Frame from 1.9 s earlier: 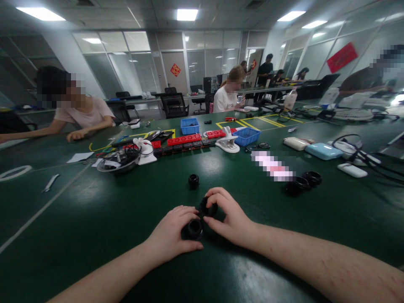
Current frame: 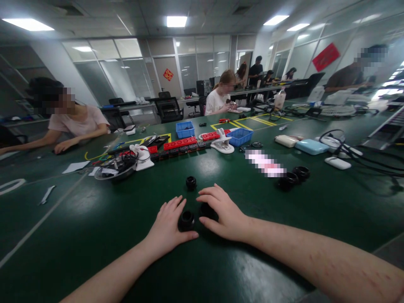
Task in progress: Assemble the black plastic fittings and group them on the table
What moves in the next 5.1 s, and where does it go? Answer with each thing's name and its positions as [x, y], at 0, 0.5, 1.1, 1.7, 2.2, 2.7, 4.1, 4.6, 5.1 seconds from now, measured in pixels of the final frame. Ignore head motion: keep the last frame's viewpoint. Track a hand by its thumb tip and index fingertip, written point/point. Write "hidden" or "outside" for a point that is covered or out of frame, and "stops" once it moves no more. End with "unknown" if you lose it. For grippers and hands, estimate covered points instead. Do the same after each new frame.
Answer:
black threaded fitting body: [186, 221] [181, 225] [194, 197] [226, 186] [246, 197] [267, 217] [310, 203] [307, 201] [305, 199]
right hand: [203, 219]/[197, 202] [183, 231]/[180, 217] [192, 203]/[191, 195] [221, 190]/[224, 184] [239, 199]/[241, 193] [262, 218]/[261, 210] [298, 202]/[303, 192] [297, 195]/[305, 182] [259, 207]/[258, 189]

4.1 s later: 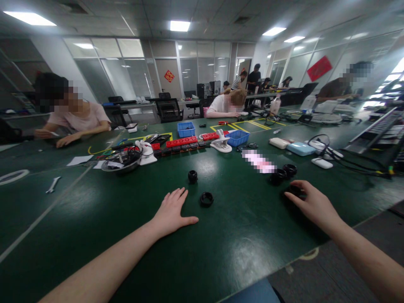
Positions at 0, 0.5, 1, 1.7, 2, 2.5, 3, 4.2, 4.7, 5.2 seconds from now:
black plastic ring nut: [206, 199] [206, 199] [206, 199] hidden hidden hidden [240, 180] hidden [312, 203] [314, 179]
right hand: [286, 192]/[290, 185] [285, 187]/[292, 177] [252, 194]/[252, 180] [198, 201]/[187, 191] [211, 191]/[205, 181] [228, 179]/[227, 181] [234, 181]/[236, 177] [285, 218]/[284, 212] [303, 203]/[305, 202] [307, 174]/[319, 168]

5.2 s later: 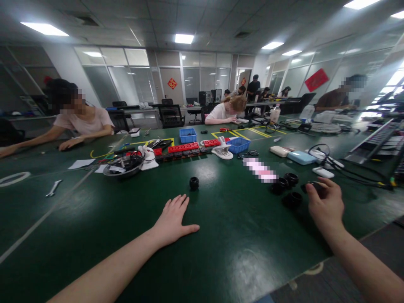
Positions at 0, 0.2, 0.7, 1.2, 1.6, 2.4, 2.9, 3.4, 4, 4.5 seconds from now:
black plastic ring nut: [316, 189] [316, 190] [307, 195] [298, 199] stops

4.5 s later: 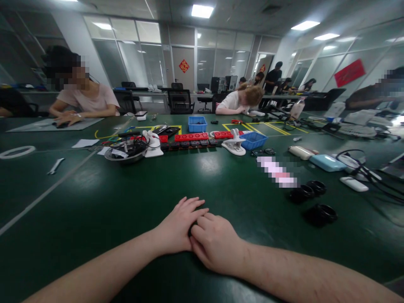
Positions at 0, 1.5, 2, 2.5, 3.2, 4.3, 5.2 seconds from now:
black fitting with cap: hidden hidden hidden hidden [202, 243] [204, 235] [198, 238]
right hand: [191, 240]/[193, 238] [192, 272]/[199, 264] [193, 272]/[199, 264] [202, 254]/[184, 235] [196, 254]/[200, 238] [197, 249]/[199, 221] [208, 250]/[197, 250]

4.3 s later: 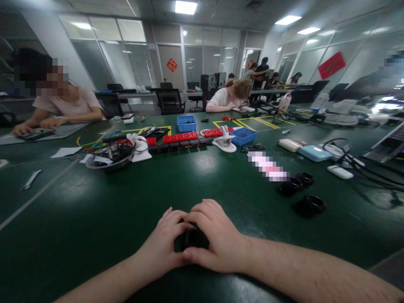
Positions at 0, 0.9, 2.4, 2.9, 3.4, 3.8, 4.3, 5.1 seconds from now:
left hand: [194, 255]/[197, 233] [191, 252]/[197, 236] [193, 255]/[199, 227] [190, 254]/[194, 243] [193, 255]/[195, 238] [190, 246]/[191, 231] [187, 245]/[193, 229] [191, 245]/[195, 224]
right hand: [182, 258]/[185, 226] [194, 258]/[183, 258] [185, 246]/[187, 233] [191, 249]/[187, 247] [197, 264]/[188, 276] [186, 242]/[187, 215] [191, 242]/[183, 233] [198, 246]/[174, 239]

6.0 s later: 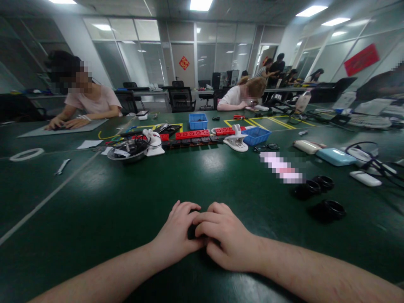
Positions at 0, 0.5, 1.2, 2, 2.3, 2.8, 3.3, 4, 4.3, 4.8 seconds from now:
black fitting with cap: [196, 231] [202, 227] [198, 231] [201, 228] [199, 232] [196, 232] [202, 225] [195, 231] [198, 230] [200, 228]
left hand: [201, 238]/[206, 223] [199, 237]/[205, 220] [199, 237]/[206, 223] [199, 238]/[205, 221] [197, 234]/[205, 224] [197, 236]/[206, 219] [205, 240]/[206, 214] [198, 237]/[205, 225] [199, 237]/[206, 220] [201, 237]/[203, 224]
right hand: [211, 243]/[199, 241] [206, 232]/[196, 213] [207, 237]/[196, 239] [199, 234]/[200, 220] [203, 234]/[195, 226] [206, 233]/[191, 233] [200, 230]/[199, 213] [208, 237]/[198, 240] [205, 234]/[194, 228] [200, 231]/[202, 222]

